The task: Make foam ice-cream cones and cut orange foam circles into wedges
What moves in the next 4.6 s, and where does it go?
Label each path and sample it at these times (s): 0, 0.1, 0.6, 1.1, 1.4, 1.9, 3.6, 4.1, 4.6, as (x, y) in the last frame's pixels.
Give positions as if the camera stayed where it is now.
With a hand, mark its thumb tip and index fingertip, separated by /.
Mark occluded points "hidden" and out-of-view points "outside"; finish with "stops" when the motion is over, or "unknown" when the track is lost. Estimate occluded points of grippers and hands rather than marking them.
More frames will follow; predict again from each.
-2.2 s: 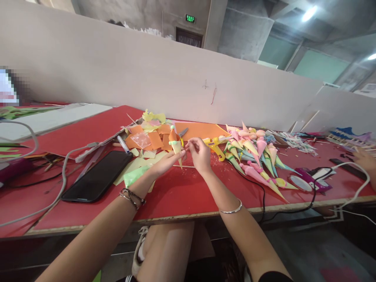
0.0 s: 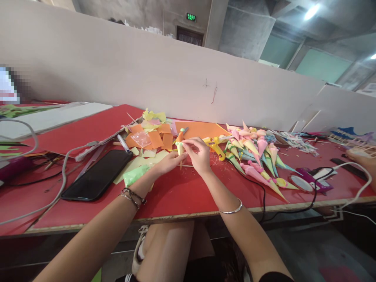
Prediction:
yellow foam ice-cream cone with orange top: (180, 145) (180, 145) (181, 146) (181, 146) (181, 146) (181, 146) (166, 142) (169, 140) (171, 139)
left hand: (189, 154)/(181, 163) (189, 154)/(181, 163) (190, 155)/(181, 164) (190, 155)/(181, 164) (190, 155)/(181, 164) (190, 156)/(183, 164) (180, 143)/(178, 150) (181, 143)/(178, 155) (182, 142)/(175, 152)
right hand: (185, 144)/(181, 143) (184, 144)/(180, 143) (183, 144)/(184, 139) (183, 143)/(185, 137) (183, 144)/(185, 138) (182, 144)/(185, 138) (185, 146)/(181, 145) (184, 145)/(181, 145) (181, 147)/(178, 146)

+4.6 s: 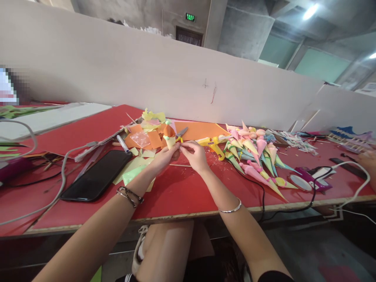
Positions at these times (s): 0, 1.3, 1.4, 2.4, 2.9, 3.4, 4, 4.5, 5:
right hand: (180, 147)/(177, 147) (186, 142)/(185, 143) (186, 142)/(185, 142) (189, 144)/(181, 137) (188, 141)/(183, 140) (192, 139)/(184, 142) (189, 140)/(184, 143) (187, 142)/(185, 142) (187, 142)/(185, 141)

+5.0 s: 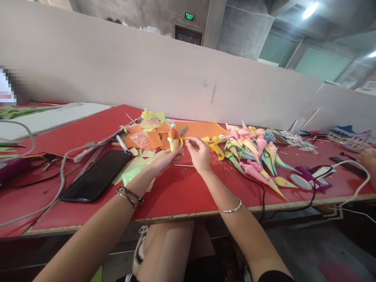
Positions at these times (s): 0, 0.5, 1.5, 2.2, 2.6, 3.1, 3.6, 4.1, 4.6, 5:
left hand: (183, 147)/(180, 155) (185, 147)/(180, 155) (185, 147)/(180, 154) (185, 147)/(180, 155) (186, 148)/(180, 155) (187, 147)/(180, 155) (188, 151)/(179, 159) (189, 152)/(179, 159) stops
right hand: (187, 142)/(185, 140) (186, 143)/(183, 140) (189, 143)/(183, 140) (188, 143)/(183, 141) (188, 143)/(184, 140) (186, 142)/(184, 140) (181, 145)/(179, 144) (182, 144)/(181, 140) (180, 144)/(180, 134) (179, 146)/(179, 135)

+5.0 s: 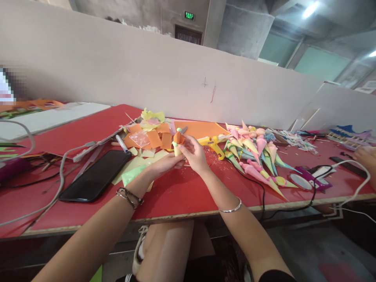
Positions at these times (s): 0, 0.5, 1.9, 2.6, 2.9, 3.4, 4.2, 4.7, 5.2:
yellow foam ice-cream cone with orange top: (177, 144) (174, 141) (168, 138) (170, 139) (172, 139) (174, 141) (176, 143) stops
left hand: (190, 154)/(180, 160) (185, 148)/(181, 155) (182, 143)/(178, 151) (182, 144)/(180, 152) (184, 146)/(179, 154) (186, 148)/(180, 156) (189, 151)/(180, 159) stops
right hand: (179, 146)/(179, 134) (180, 143)/(177, 139) (187, 140)/(187, 142) (186, 141)/(187, 142) (190, 138)/(189, 141) (191, 138)/(192, 139) (182, 144)/(180, 144) (182, 144)/(179, 143) (181, 144)/(186, 135)

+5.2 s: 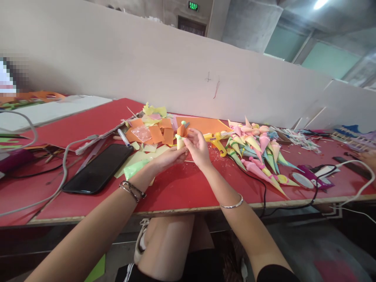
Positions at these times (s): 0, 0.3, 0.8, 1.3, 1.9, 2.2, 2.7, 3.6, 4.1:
yellow foam ice-cream cone with orange top: (180, 138) (180, 138) (183, 139) (183, 137) (174, 132) (174, 131) (174, 131) (175, 132) (182, 136)
left hand: (191, 148)/(182, 155) (192, 147)/(182, 155) (191, 152)/(179, 157) (189, 145)/(179, 153) (184, 137)/(175, 148) (184, 137)/(176, 147) (184, 137)/(183, 145) (184, 139)/(181, 146) (189, 147)/(181, 152)
right hand: (183, 139)/(188, 131) (183, 138)/(186, 132) (179, 142)/(181, 136) (180, 141)/(184, 134) (182, 141)/(181, 142) (185, 139)/(185, 141) (189, 135)/(189, 135) stops

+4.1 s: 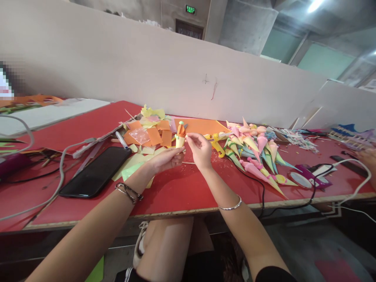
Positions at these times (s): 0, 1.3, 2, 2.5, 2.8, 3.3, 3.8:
yellow foam ice-cream cone with orange top: (180, 138) (181, 138) (181, 138) (172, 133) stops
left hand: (187, 148)/(179, 154) (187, 149)/(177, 156) (187, 151)/(178, 158) (181, 139)/(175, 149) stops
right hand: (188, 137)/(187, 136) (184, 138)/(187, 132) (183, 139)/(186, 134) (180, 142)/(178, 142) (180, 143)/(179, 145) (188, 136)/(187, 137) (187, 137)/(188, 137)

